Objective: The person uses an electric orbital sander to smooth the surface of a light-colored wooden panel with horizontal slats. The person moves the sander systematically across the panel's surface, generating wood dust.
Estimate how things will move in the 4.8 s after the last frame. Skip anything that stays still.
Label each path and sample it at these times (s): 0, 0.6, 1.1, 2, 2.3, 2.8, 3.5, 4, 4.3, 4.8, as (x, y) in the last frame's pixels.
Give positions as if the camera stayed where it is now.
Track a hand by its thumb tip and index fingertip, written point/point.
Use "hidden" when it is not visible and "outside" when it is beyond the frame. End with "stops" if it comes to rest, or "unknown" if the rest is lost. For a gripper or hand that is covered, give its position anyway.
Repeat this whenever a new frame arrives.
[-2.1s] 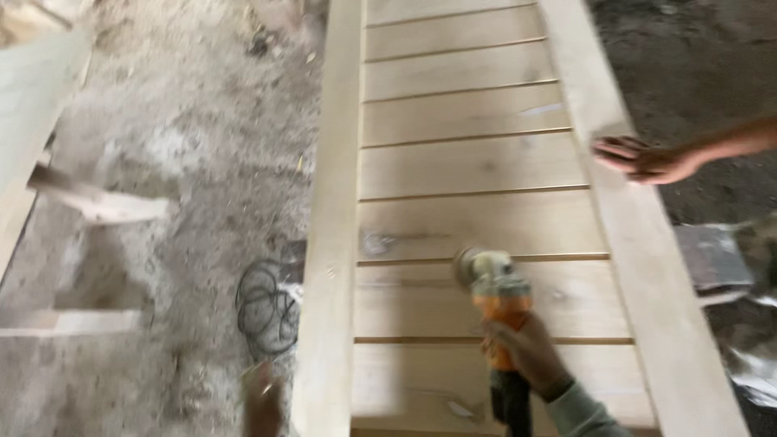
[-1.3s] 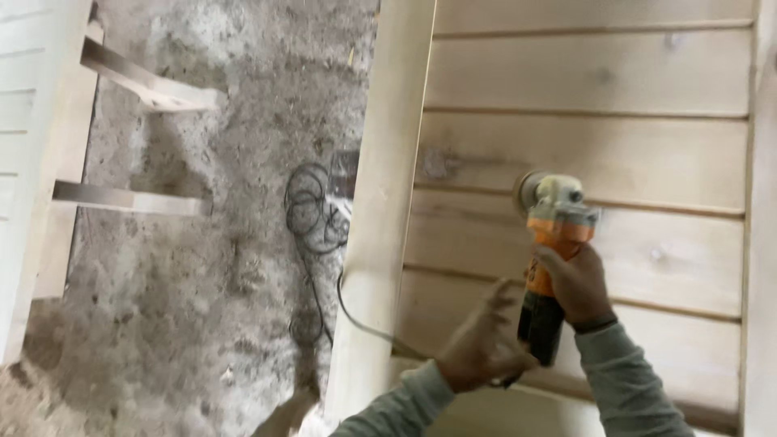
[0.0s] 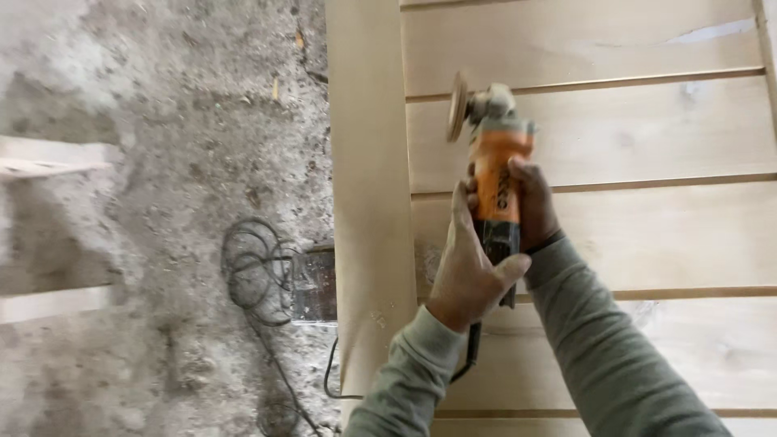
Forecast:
orange corded electric sander: (499, 176) (455, 206) (451, 205) (499, 106) (497, 83) (492, 117) (489, 233) (586, 210) (663, 194) (762, 172)
left hand: (522, 257)/(454, 181) (488, 264)/(426, 208) (486, 266)/(422, 211) (554, 181)/(471, 121) (551, 157)/(466, 96) (547, 194)/(460, 132) (561, 305)/(484, 248) (675, 292)/(585, 227) (750, 286)/(644, 221) outside/(701, 184)
right hand: (510, 163)/(472, 168) (465, 180)/(434, 188) (459, 180)/(430, 191) (482, 117)/(506, 117) (479, 89)/(504, 96) (474, 123)/(500, 126) (470, 242)/(499, 231) (564, 224)/(588, 214) (636, 211)/(651, 208) (734, 175)/(727, 184)

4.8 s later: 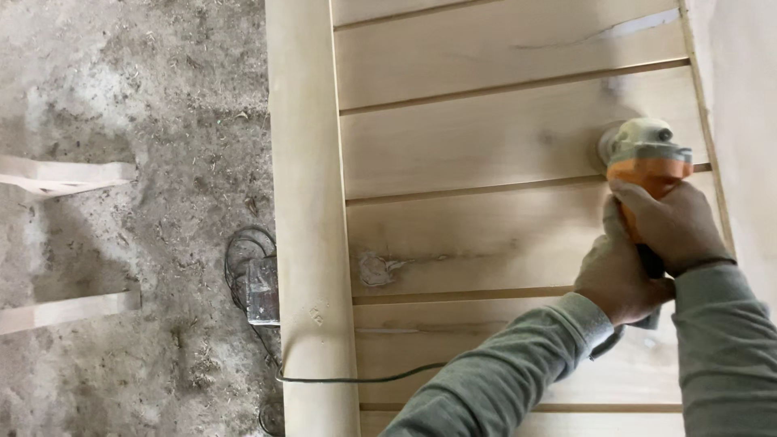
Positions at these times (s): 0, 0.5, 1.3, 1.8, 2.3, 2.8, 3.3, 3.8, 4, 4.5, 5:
orange corded electric sander: (647, 185) (425, 185) (585, 182) (710, 127) (493, 109) (431, 99) (598, 82) (734, 94) (679, 97) (472, 116) (636, 101)
left hand: (683, 285)/(596, 196) (484, 248)/(418, 202) (671, 262)/(592, 205) (761, 225)/(655, 141) (557, 180)/(469, 131) (499, 166)/(429, 125) (678, 155)/(595, 111) outside/(681, 106) (735, 197)/(629, 122) (533, 181)/(490, 142) (724, 173)/(673, 130)
right hand: (620, 188)/(626, 196) (409, 201)/(432, 195) (565, 200)/(584, 183) (678, 136)/(683, 144) (474, 127)/(497, 127) (418, 121)/(443, 111) (573, 105)/(597, 105) (698, 100)/(710, 113) (652, 115)/(665, 123) (459, 139)/(472, 137) (611, 126)/(626, 123)

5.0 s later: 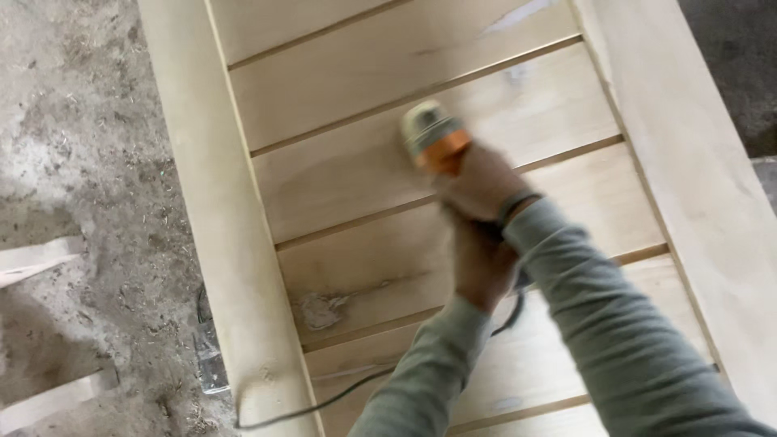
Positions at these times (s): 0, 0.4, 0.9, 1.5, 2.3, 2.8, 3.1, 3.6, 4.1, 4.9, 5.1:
orange corded electric sander: (448, 158) (622, 85) (556, 75) (494, 103) (608, 84) (586, 153) (503, 180) (398, 199) (606, 142) (409, 181) (336, 209)
left hand: (525, 224)/(485, 181) (687, 176)/(574, 109) (632, 157)/(542, 112) (587, 169)/(491, 132) (668, 175)/(576, 105) (653, 240)/(555, 173) (579, 254)/(500, 203) (471, 257)/(429, 226) (671, 244)/(560, 167) (482, 265)/(397, 211) (401, 276)/(354, 233)
right hand: (441, 181)/(462, 169) (593, 99)/(603, 105) (537, 96)/(550, 102) (478, 129)/(500, 126) (583, 99)/(590, 104) (561, 167)/(569, 167) (488, 199)/(506, 195) (397, 226)/(411, 213) (581, 159)/(597, 158) (401, 201)/(423, 194) (330, 230)/(349, 216)

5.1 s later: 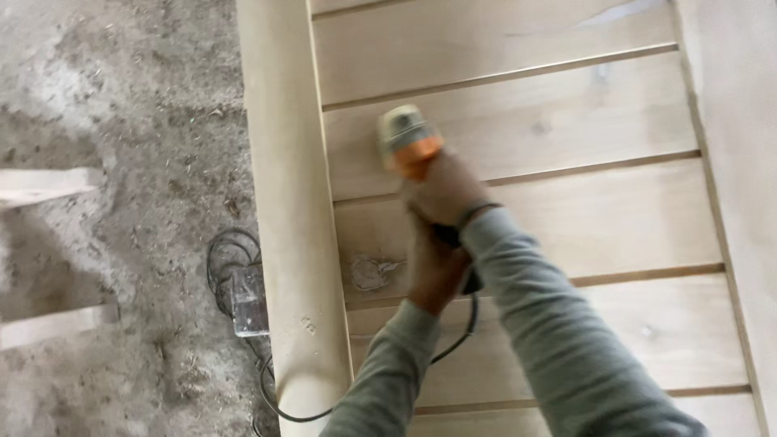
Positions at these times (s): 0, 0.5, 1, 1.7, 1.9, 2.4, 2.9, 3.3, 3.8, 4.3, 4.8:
orange corded electric sander: (420, 160) (474, 189) (736, 166) (618, 198) (546, 211) (404, 215) (373, 234) (374, 281) (383, 304) (377, 199) (393, 282)
left hand: (481, 234)/(432, 187) (551, 266)/(486, 215) outside/(699, 185) (685, 302)/(588, 218) (614, 305)/(523, 228) (456, 293)/(384, 235) (405, 310)/(350, 249) (411, 357)/(358, 300) (430, 377)/(381, 321) (418, 268)/(358, 218) (440, 355)/(390, 304)
right hand: (408, 180)/(425, 172) (462, 210)/(477, 204) (702, 177)/(704, 186) (592, 211)/(607, 212) (526, 225)/(545, 225) (389, 230)/(419, 217) (359, 246)/(398, 237) (360, 293)/(396, 275) (366, 315)/(400, 291) (365, 215)/(401, 207) (374, 296)/(405, 277)

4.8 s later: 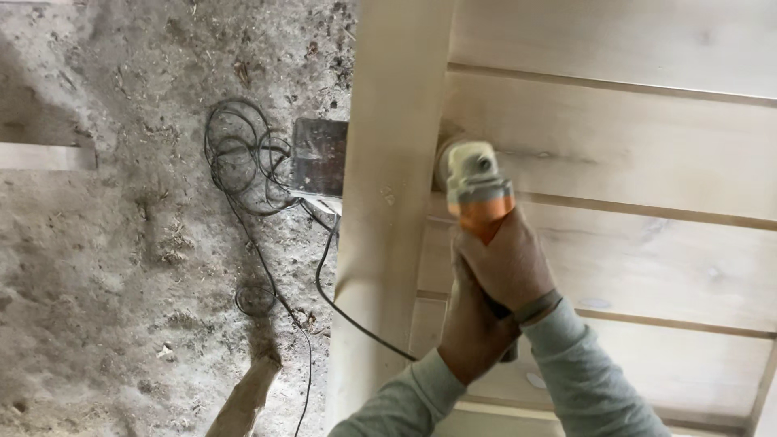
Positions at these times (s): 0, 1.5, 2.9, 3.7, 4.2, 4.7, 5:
orange corded electric sander: (483, 217) (737, 248) (671, 189) (761, 196) (700, 228) (594, 211) (723, 192)
left hand: (535, 305)/(470, 239) outside/(732, 266) (723, 300)/(670, 222) outside/(730, 196) (721, 335)/(669, 229) (654, 315)/(607, 244) (747, 301)/(687, 197)
right hand: (462, 230)/(492, 214) (706, 253)/(711, 250) (643, 197)/(662, 198) (730, 195)/(736, 196) (675, 224)/(678, 218) (570, 221)/(594, 215) (692, 196)/(692, 195)

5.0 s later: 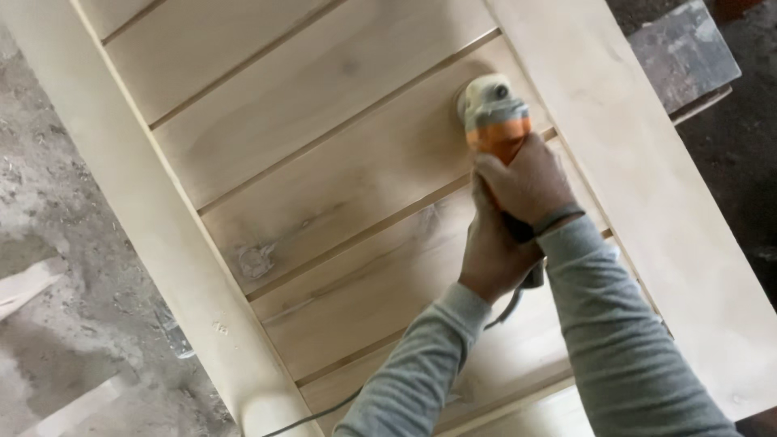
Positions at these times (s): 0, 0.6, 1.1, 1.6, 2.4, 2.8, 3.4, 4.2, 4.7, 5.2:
orange corded electric sander: (500, 142) (486, 172) (349, 252) (283, 286) (500, 162) (458, 153) (266, 239) (292, 262) (432, 192) (573, 145)
left hand: (562, 231)/(475, 163) (551, 260)/(453, 198) (406, 322)/(340, 272) (343, 336)/(313, 302) (557, 253)/(461, 187) (514, 245)/(425, 182) (316, 300)/(260, 256) (349, 327)/(300, 280) (496, 276)/(409, 217) (617, 254)/(530, 165)
right hand: (482, 158)/(499, 149) (464, 191)/(487, 177) (339, 270)/(362, 249) (285, 305)/(310, 272) (484, 176)/(510, 171) (443, 168)/(465, 164) (260, 255)/(283, 223) (289, 279)/(308, 245) (415, 209)/(449, 190) (549, 157)/(561, 155)

